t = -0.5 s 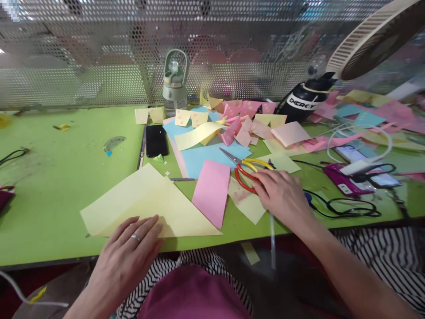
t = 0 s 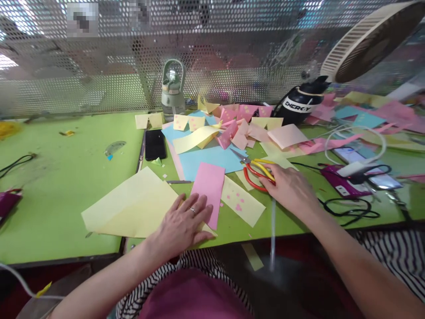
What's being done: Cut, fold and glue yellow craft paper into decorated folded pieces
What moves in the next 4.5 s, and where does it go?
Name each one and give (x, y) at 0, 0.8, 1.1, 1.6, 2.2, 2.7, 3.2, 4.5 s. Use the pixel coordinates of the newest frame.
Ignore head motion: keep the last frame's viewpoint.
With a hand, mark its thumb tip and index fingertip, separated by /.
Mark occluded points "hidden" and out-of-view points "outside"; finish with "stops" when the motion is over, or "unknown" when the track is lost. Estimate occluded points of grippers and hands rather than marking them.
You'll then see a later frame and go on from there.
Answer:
large folded yellow paper sheet: (143, 206) (136, 207) stops
pink paper rectangle: (208, 191) (198, 185) stops
small yellow paper with pink hearts: (242, 201) (237, 203) (231, 195) (233, 198) (236, 199) (235, 199) (237, 202) (237, 202)
left hand: (214, 235)/(212, 206) (207, 224)/(204, 198) stops
right hand: (262, 174)/(261, 165) (226, 182)/(224, 177) (220, 201)/(220, 200) (220, 199)/(227, 205) (223, 243)/(223, 222) (246, 206)/(239, 203) (235, 171)/(229, 166) unknown

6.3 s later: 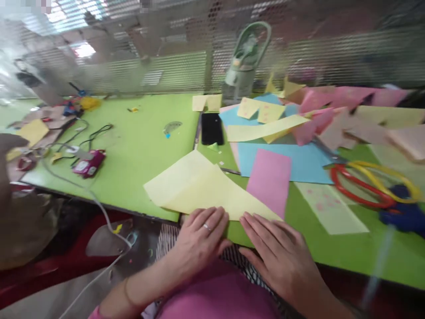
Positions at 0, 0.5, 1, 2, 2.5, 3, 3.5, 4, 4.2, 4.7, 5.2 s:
large folded yellow paper sheet: (199, 188) (201, 183) (228, 189) (240, 200) (245, 194) (241, 195) (231, 197) (188, 202) (179, 198) (177, 155) (238, 164)
dark metal tweezers: (230, 171) (230, 171) (230, 171) (230, 171) (230, 171) (230, 171) (230, 171) (230, 171) (230, 171) (252, 161) (268, 166)
left hand: (226, 238)/(228, 216) (217, 248)/(212, 210) (235, 259)/(229, 212) (218, 256)/(212, 214) (214, 245)/(208, 210) (219, 248)/(212, 212) (224, 252)/(223, 223) (222, 248)/(241, 241) (199, 222)/(219, 218) (159, 155)/(155, 149) (194, 153)/(189, 145)
right hand: (244, 239)/(237, 215) (238, 237)/(240, 211) (263, 248)/(267, 222) (285, 251)/(291, 235) (242, 241)/(248, 216) (238, 241)/(241, 216) (273, 261)/(278, 236) (262, 283)/(245, 266) (264, 204)/(259, 196) (255, 162)/(254, 165) (280, 186)/(306, 102)

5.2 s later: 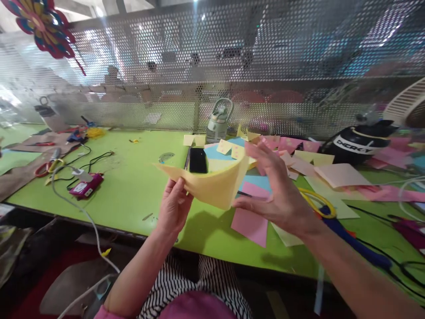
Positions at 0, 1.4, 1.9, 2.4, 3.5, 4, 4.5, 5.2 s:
large folded yellow paper sheet: (211, 184) (229, 229) (233, 233) (236, 248) (235, 249) (255, 232) (226, 185) (212, 197)
left hand: (182, 176)/(180, 170) (184, 183)/(188, 189) (192, 191)/(198, 187) (201, 196)/(203, 203) (210, 205)/(210, 207) (200, 190)/(201, 187) (216, 220)/(221, 219) (230, 244)/(235, 255)

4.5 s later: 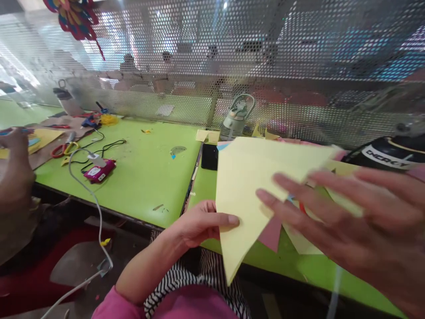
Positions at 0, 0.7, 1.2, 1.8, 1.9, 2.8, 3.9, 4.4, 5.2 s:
large folded yellow paper sheet: (252, 186) (228, 197) (224, 211) (223, 211) (223, 212) (223, 211) (229, 228) stops
left hand: (240, 222)/(240, 220) (246, 247)/(248, 258) (235, 262)/(242, 276) (240, 269)/(243, 281) (242, 273)/(246, 287) (245, 290)/(244, 300) (235, 276)/(236, 290) stops
right hand: (278, 204)/(264, 195) (235, 210)/(235, 216) (224, 237)/(229, 250) (226, 246)/(233, 259) (226, 244)/(232, 257) (227, 246)/(233, 259) (247, 219)/(254, 239) (256, 212)/(254, 235) (248, 224)/(258, 240)

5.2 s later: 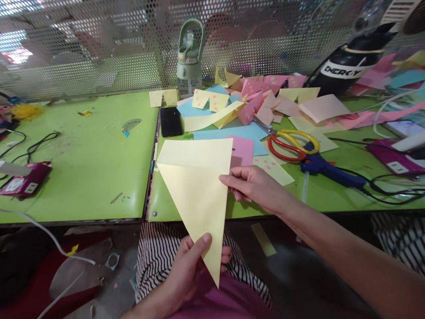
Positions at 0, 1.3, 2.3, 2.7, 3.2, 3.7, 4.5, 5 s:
large folded yellow paper sheet: (201, 191) (210, 190) (208, 170) (208, 171) (207, 171) (207, 169) (179, 151) (172, 148)
left hand: (212, 232)/(217, 240) (165, 205)/(169, 199) (250, 253)/(226, 187) (221, 239)/(195, 180) (203, 211)/(180, 169) (185, 180)/(166, 159) (199, 196)/(211, 183) (217, 192)/(228, 185)
right hand: (217, 177)/(230, 190) (222, 176)/(239, 186) (226, 158)/(229, 161) (232, 159)/(229, 163) (232, 160)/(229, 160) (232, 160)/(226, 158) (188, 130)/(188, 130) (183, 126)/(184, 128)

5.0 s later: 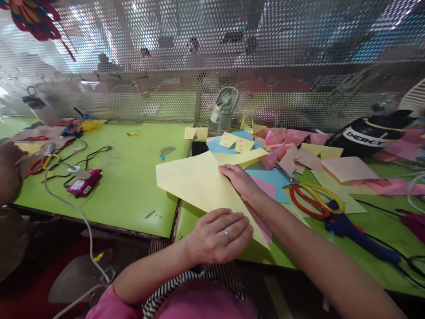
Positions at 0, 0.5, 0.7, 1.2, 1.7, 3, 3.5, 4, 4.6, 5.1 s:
large folded yellow paper sheet: (203, 183) (184, 190) (189, 187) (187, 196) (181, 193) (213, 217) (190, 231) (231, 193) (214, 196) (209, 202)
left hand: (242, 235)/(252, 231) (230, 217)/(235, 211) (236, 215)/(242, 210) (221, 211)/(227, 206) (203, 204)/(211, 199) (197, 248)/(208, 239) (161, 228)/(166, 222) (171, 199)/(185, 200) (149, 225)/(158, 230) (195, 194)/(195, 189)
right hand: (213, 167)/(212, 166) (237, 223)/(236, 209) (251, 222)/(237, 215) (245, 217)/(228, 210) (281, 216)/(273, 201) (248, 242)/(227, 239) (247, 224)/(225, 209) unknown

